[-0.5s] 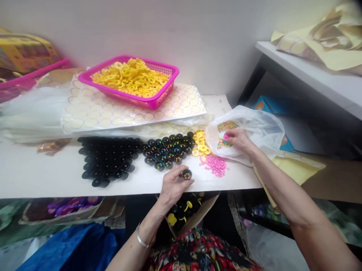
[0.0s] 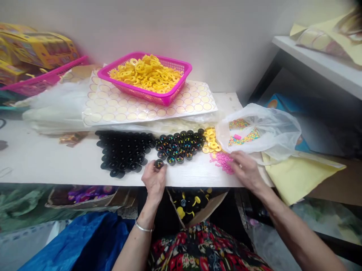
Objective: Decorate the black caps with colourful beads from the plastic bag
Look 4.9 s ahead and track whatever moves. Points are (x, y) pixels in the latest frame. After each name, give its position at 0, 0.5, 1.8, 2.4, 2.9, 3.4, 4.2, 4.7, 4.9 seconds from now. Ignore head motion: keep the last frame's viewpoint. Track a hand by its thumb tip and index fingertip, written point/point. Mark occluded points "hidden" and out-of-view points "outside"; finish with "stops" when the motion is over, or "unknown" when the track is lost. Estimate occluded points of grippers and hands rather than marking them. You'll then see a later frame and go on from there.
black cap: (159, 164) (155, 151) (157, 148) (157, 148) (157, 148) (157, 148) hidden hidden hidden
black cap: hidden hidden (136, 164) (207, 145) (231, 137) (226, 142) hidden hidden hidden
small pink scoop: (238, 137) (238, 137) (235, 135) (235, 131) (239, 132) (244, 133) (240, 132) (237, 132) (236, 132)
left hand: (165, 165)/(160, 162) (160, 155)/(159, 157) (144, 163)/(134, 163) (212, 150)/(208, 142) (233, 141)/(235, 137) (231, 146)/(230, 140) (158, 165)/(154, 156) unknown
right hand: (232, 161)/(228, 159) (205, 193)/(201, 195) (238, 137)/(234, 138) (231, 135)/(230, 132) (237, 135)/(233, 137) (243, 134)/(240, 132) (235, 144)/(235, 145) (234, 137)/(236, 134) (234, 136)/(234, 134)

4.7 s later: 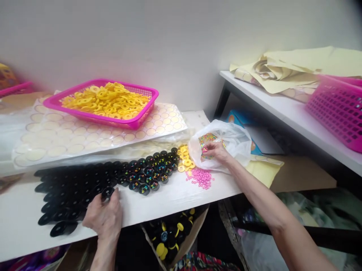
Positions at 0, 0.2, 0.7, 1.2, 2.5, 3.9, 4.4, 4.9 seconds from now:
black cap: hidden (133, 187) (202, 161) (197, 171) (125, 189) stops
black cap: hidden hidden hidden hidden (62, 231) (62, 231) (100, 215) (134, 201)
small pink scoop: (205, 149) (203, 150) (206, 151) (210, 152) (206, 156) hidden (208, 155) (206, 152)
right hand: (204, 153)/(205, 151) (202, 154)/(202, 151) (210, 159)/(206, 162) (209, 156)/(209, 151) (208, 155)/(208, 156) (200, 163)/(201, 166) (209, 155)/(211, 156) (209, 156)/(206, 155)

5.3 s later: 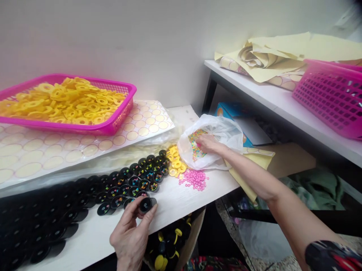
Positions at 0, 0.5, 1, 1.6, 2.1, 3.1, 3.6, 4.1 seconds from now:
black cap: (147, 205) (170, 179) (196, 148) (198, 149) (160, 203) (117, 216) stops
small pink scoop: (199, 145) (195, 144) (205, 141) (207, 145) (215, 161) (207, 161) (202, 150) (199, 142)
left hand: (154, 208)/(142, 197) (178, 182)/(170, 173) (201, 153)/(199, 147) (205, 153)/(202, 148) (167, 207)/(161, 198) unknown
right hand: (199, 147)/(197, 148) (194, 147)/(193, 144) (204, 144)/(201, 142) (205, 148)/(203, 148) (213, 165)/(213, 157) (206, 164)/(205, 162) (191, 141)/(190, 141) (196, 145)/(196, 143)

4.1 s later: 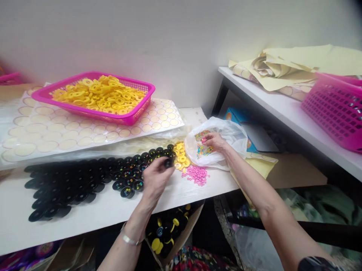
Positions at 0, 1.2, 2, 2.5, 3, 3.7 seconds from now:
black cap: (169, 162) (154, 193) (117, 196) stops
black cap: hidden hidden hidden hidden (136, 179) (203, 143)
small pink scoop: (204, 140) (216, 168) (217, 175) (206, 143) (197, 135) hidden
left hand: (174, 165)/(169, 158) (162, 195)/(155, 187) (87, 206)/(81, 207) unknown
right hand: (202, 143)/(202, 141) (216, 171)/(217, 166) (216, 177)/(218, 172) (207, 146)/(204, 146) (199, 138)/(198, 138) (208, 141)/(203, 142)

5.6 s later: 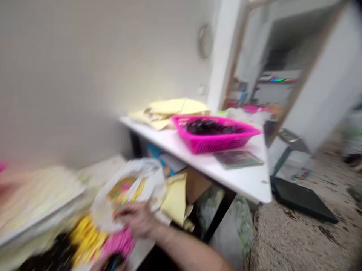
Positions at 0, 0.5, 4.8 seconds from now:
right hand: (119, 209)/(120, 215) outside (178, 263)/outside

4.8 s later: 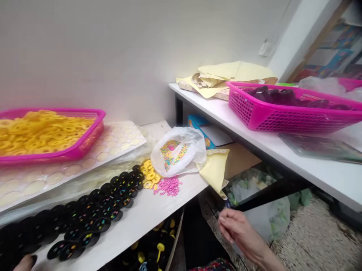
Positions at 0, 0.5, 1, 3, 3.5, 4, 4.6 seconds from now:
black cap: hidden hidden (128, 227) hidden hidden (147, 211) (157, 217)
right hand: (218, 217)/(221, 226) (166, 151)/(168, 150) (169, 153)/(167, 154) (189, 180)/(184, 183) unknown

